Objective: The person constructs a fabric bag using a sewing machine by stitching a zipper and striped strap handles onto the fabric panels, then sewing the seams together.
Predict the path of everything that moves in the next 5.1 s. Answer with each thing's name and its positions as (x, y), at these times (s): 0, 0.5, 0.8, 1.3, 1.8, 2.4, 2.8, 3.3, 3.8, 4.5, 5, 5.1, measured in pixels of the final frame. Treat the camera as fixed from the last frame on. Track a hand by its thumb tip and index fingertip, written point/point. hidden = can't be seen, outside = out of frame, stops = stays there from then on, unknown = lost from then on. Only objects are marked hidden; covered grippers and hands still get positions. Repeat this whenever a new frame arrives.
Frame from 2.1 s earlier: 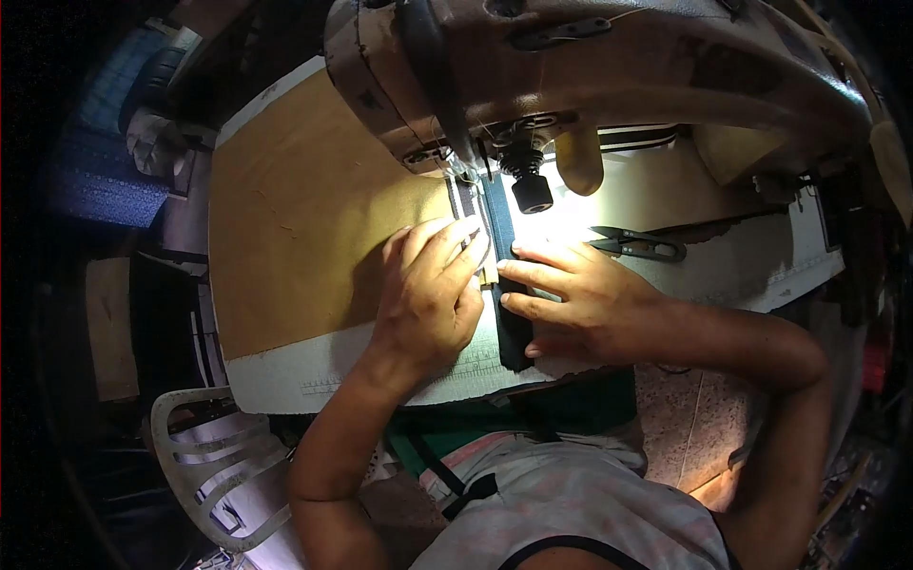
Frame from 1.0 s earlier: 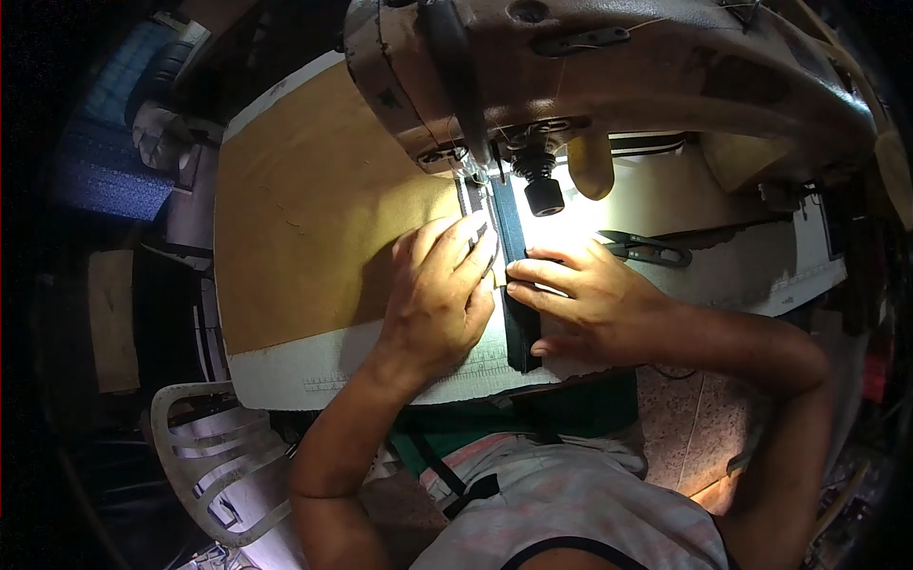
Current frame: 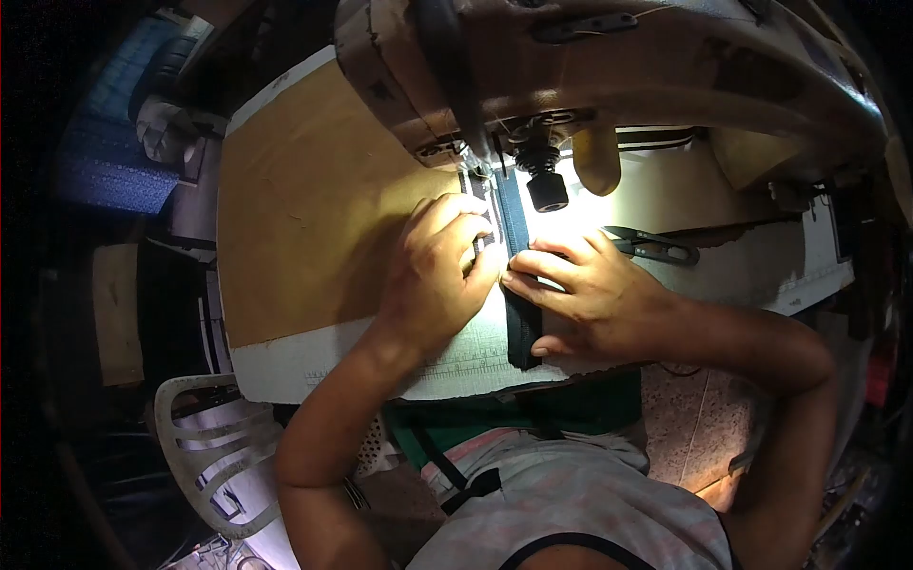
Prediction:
tan fabric bag panel with zipper and striped handle: (347, 211) (351, 213) (350, 212) (347, 212) (351, 212) (338, 204) (339, 195) (339, 188) (339, 177) (336, 171) (335, 181) (335, 182)
left hand: (486, 249)/(481, 234) (475, 247)/(469, 247) (484, 264)/(494, 238) (488, 280)/(494, 243) (482, 273)/(490, 236) (485, 285)/(494, 238) (487, 285)/(495, 233) (483, 263)/(486, 218) (480, 256)/(483, 207) (477, 244)/(483, 203) (470, 213)/(463, 212) (475, 217)/(464, 213)
right hand: (543, 356)/(511, 281) (541, 358)/(509, 282) (543, 355)/(514, 280) (547, 356)/(511, 282) (551, 355)/(511, 283) (551, 357)/(514, 284) (546, 356)/(514, 281) (546, 346)/(510, 264) (542, 334)/(509, 248) (542, 323)/(506, 236) stops

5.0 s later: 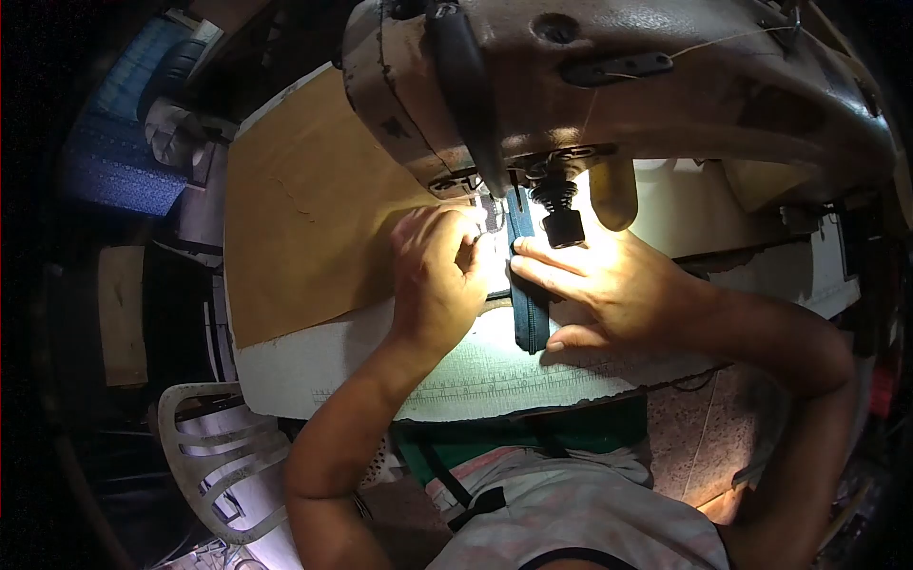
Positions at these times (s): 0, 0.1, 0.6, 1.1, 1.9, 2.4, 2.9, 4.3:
tan fabric bag panel with zipper and striped handle: (345, 202) (345, 203) (341, 204) (340, 203) (342, 194) (343, 187) (342, 181) (340, 173)
left hand: (482, 238)/(475, 236) (487, 241)/(475, 237) (485, 241)/(491, 229) (481, 237)/(481, 224) (489, 261)/(497, 232) (488, 267)/(499, 235) (483, 257)/(498, 222) (487, 260)/(496, 230)
right hand: (555, 349)/(519, 262) (550, 349)/(516, 256) (545, 342)/(507, 255) (543, 342)/(508, 254) (547, 345)/(511, 257) (548, 348)/(514, 257) (550, 339)/(514, 247) (554, 265)/(552, 218)

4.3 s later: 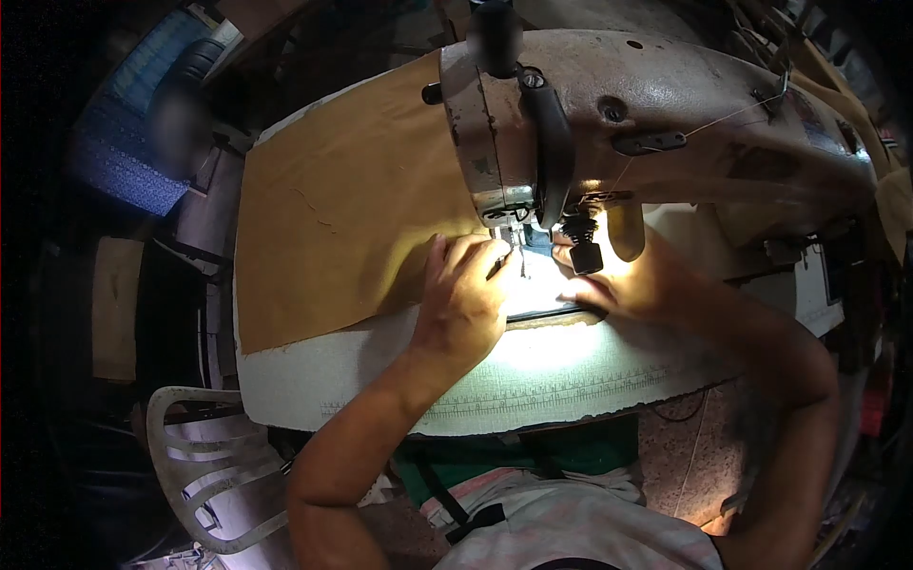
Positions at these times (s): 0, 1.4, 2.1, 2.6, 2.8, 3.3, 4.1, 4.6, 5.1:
tan fabric bag panel with zipper and striped handle: (374, 194) (375, 190) (377, 189) (377, 187) (377, 185) (374, 187) (338, 199) (330, 193) (329, 192)
left hand: (503, 286)/(513, 259) (503, 303)/(510, 261) (517, 313)/(515, 266) (515, 311)/(515, 269) (512, 312)/(514, 269) (506, 292)/(508, 256) (489, 256)/(486, 214) (465, 193)/(435, 152) (462, 192)/(412, 149)
right hand: (564, 292)/(564, 250) (580, 270)/(579, 218) (573, 277)/(576, 245) (596, 256)/(604, 250) (594, 251)/(599, 242) (602, 256)/(611, 232) unknown

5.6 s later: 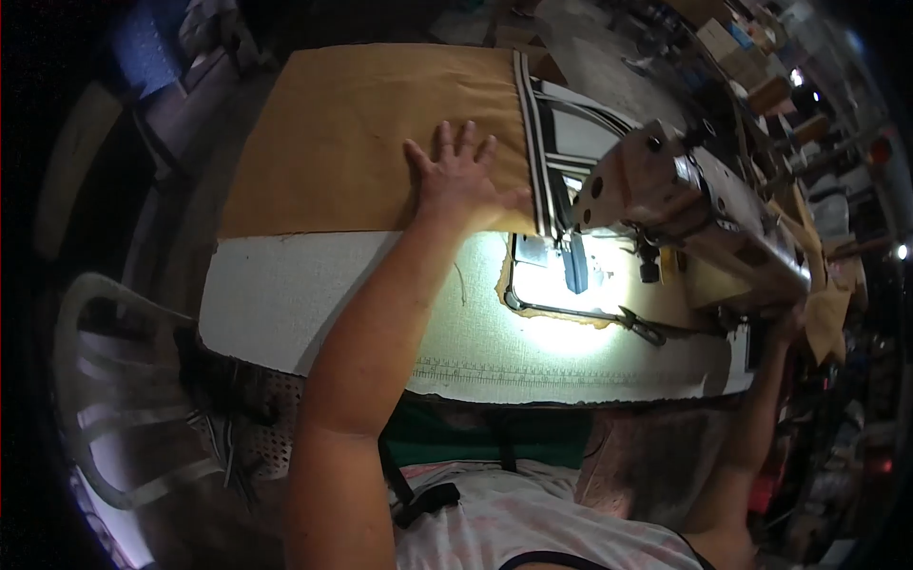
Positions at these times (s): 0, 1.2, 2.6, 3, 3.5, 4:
tan fabric bag panel with zipper and striped handle: (399, 140) (366, 142) (333, 143) (351, 135) (350, 123) (336, 140)
black thread snips: (641, 328) (599, 331) (551, 322) (614, 309) stops
left hand: (526, 191)/(487, 134) (479, 192)/(488, 180) (468, 179)/(472, 167) (463, 192)/(470, 164) (420, 162)/(431, 145) (374, 195)/(370, 168)
right hand: (799, 297)/(795, 285) (592, 349)/(593, 307) (542, 335)/(545, 316) (607, 312)/(617, 295) stops

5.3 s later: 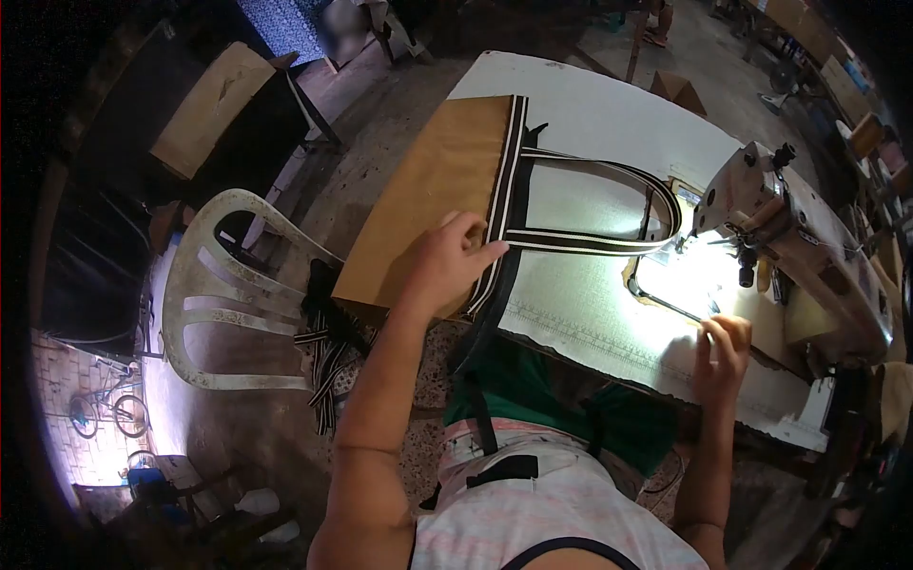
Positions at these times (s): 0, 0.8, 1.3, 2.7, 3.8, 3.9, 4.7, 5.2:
tan fabric bag panel with zipper and striped handle: (442, 199) (454, 196) (459, 189) (445, 188) (433, 190) (432, 189) (434, 180) (431, 180)
black thread snips: (715, 322) (727, 335) (727, 335) (731, 328) (591, 130) (601, 131) (575, 129) (578, 115)
left hand: (499, 247)/(481, 233) (504, 243)/(495, 215) (463, 260)/(473, 225) (568, 159)/(560, 117) (556, 147)/(563, 128) (563, 156)/(565, 136) (560, 113)/(559, 124) (553, 105)/(552, 120)
right hand: (704, 331)/(709, 321) (569, 261)/(569, 238) (639, 359)/(633, 321) (725, 339)/(736, 313) (569, 146)/(591, 130) (576, 140)/(596, 131) (565, 135)/(578, 143) (552, 131)/(574, 120)

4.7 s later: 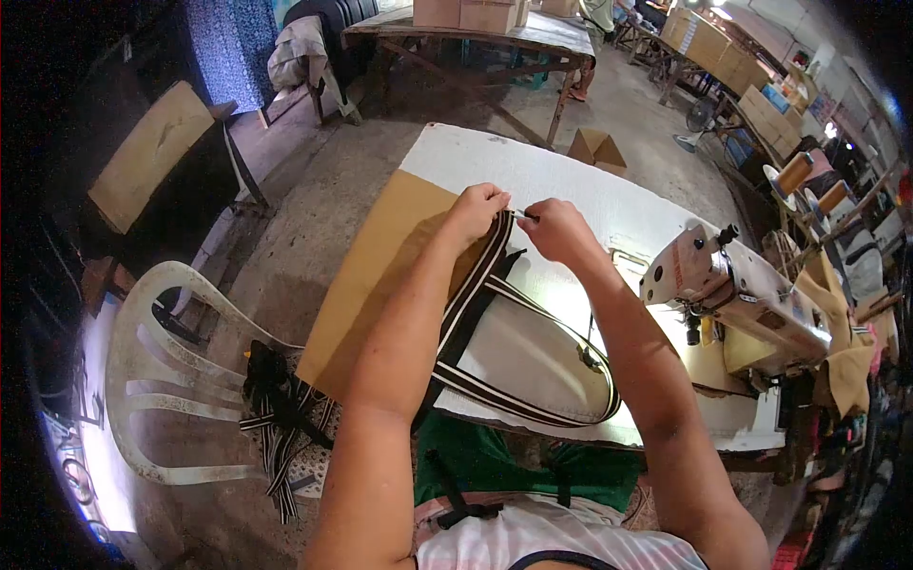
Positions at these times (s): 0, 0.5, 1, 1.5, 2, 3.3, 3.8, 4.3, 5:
tan fabric bag panel with zipper and striped handle: (392, 271) (390, 271) (389, 273) (386, 272) (385, 272) (377, 273) (425, 299) stops
black thread snips: (529, 215) (528, 197) (521, 175) (536, 209) (523, 203) (493, 200) hidden hidden (705, 381)
left hand: (509, 195)/(507, 205) (503, 187)/(500, 202) (515, 214)/(512, 211) (513, 194)/(515, 199) (512, 195)/(510, 198) (492, 176)/(490, 178) (352, 138)/(357, 139) (264, 367)/(265, 380) (368, 447)/(364, 389)
right hand: (517, 220)/(527, 226) (502, 213)/(520, 200) (506, 194)/(516, 175) (527, 208)/(537, 215) (513, 205)/(528, 212) (498, 200)/(500, 202) (829, 419)/(821, 422) (795, 551)/(792, 558) (695, 378)/(707, 356)

